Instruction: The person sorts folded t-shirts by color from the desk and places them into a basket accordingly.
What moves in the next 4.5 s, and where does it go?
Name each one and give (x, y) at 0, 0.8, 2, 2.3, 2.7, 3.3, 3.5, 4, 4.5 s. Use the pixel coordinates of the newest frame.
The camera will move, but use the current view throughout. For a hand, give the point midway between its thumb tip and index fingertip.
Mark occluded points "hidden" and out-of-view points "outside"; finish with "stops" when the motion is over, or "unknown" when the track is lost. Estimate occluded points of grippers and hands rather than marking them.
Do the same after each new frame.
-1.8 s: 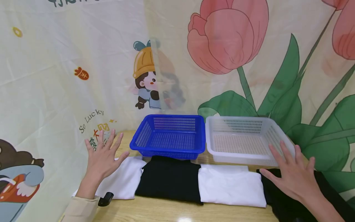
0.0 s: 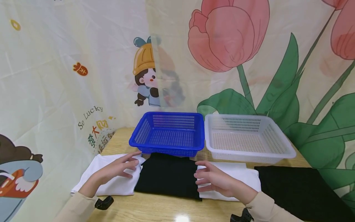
folded black t-shirt: (168, 176) (169, 176) (162, 165) (161, 142) (162, 126) (166, 131) (166, 131) (167, 133) (168, 136)
left hand: (137, 158) (147, 163) (144, 157) (142, 134) (146, 119) (152, 125) (152, 126) (154, 128) (155, 133)
right hand: (195, 170) (191, 170) (179, 158) (178, 136) (177, 122) (179, 127) (179, 128) (178, 130) (180, 134)

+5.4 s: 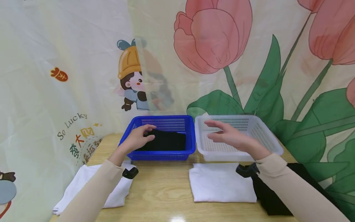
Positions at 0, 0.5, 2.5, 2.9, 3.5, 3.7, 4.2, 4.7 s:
folded black t-shirt: (285, 191) (285, 191) (289, 190) (288, 189) (255, 185) (239, 183) (203, 182) (176, 168)
left hand: (154, 133) (198, 154) (268, 185) (266, 184) (232, 171) (217, 169) (182, 169) (156, 157)
right hand: (205, 130) (264, 157) (294, 179) unknown

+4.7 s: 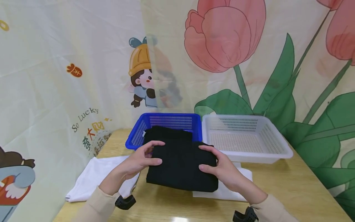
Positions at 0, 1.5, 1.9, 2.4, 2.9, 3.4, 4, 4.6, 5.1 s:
folded black t-shirt: (182, 165) (166, 132) (166, 134) stops
left hand: (162, 153) (152, 125) (153, 127) (153, 130) (152, 132) (152, 133) (157, 129) (174, 151) (186, 169)
right hand: (197, 157) (176, 126) (177, 130) (177, 133) (177, 136) (177, 134) (193, 132) (226, 161) (247, 170)

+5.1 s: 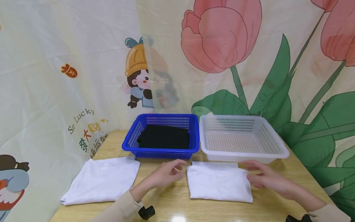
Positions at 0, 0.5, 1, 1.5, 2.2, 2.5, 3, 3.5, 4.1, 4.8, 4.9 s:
folded white t-shirt: (219, 182) (219, 182) (219, 181) (220, 182) (233, 178) (244, 166) (247, 140) (243, 134) (241, 137) (238, 139) (238, 139)
left hand: (184, 170) (191, 175) (196, 175) (200, 177) (212, 175) (220, 161) (226, 135) (225, 132) (225, 134) (223, 136) (223, 136)
right hand: (244, 171) (249, 174) (240, 175) (233, 176) (248, 171) (259, 156) (262, 134) (255, 131) (252, 134) (248, 136) (247, 137)

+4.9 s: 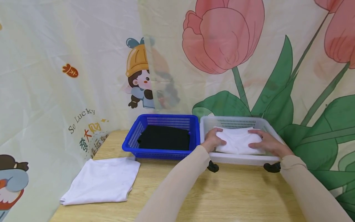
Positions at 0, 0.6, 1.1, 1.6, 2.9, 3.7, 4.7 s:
folded white t-shirt: (103, 181) (103, 181) (103, 181) (103, 181) (103, 181) (104, 181) (122, 186)
left hand: (224, 138) (222, 140) (223, 139) (225, 133) (118, 157) (86, 171) (104, 178)
right hand: (248, 138) (248, 142) (250, 143) (251, 138) (196, 174) (152, 178) (148, 175)

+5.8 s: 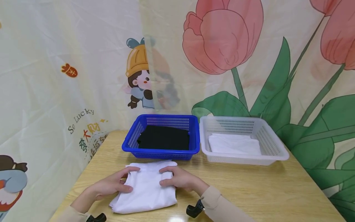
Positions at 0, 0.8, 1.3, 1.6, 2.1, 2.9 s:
folded white t-shirt: (147, 187) (205, 185) (238, 168) (244, 143) (243, 133) (240, 141)
left hand: (135, 179) (189, 177) (214, 158) (220, 135) (222, 126) (222, 135)
right hand: (158, 178) (219, 179) (254, 161) (258, 138) (257, 128) (250, 136)

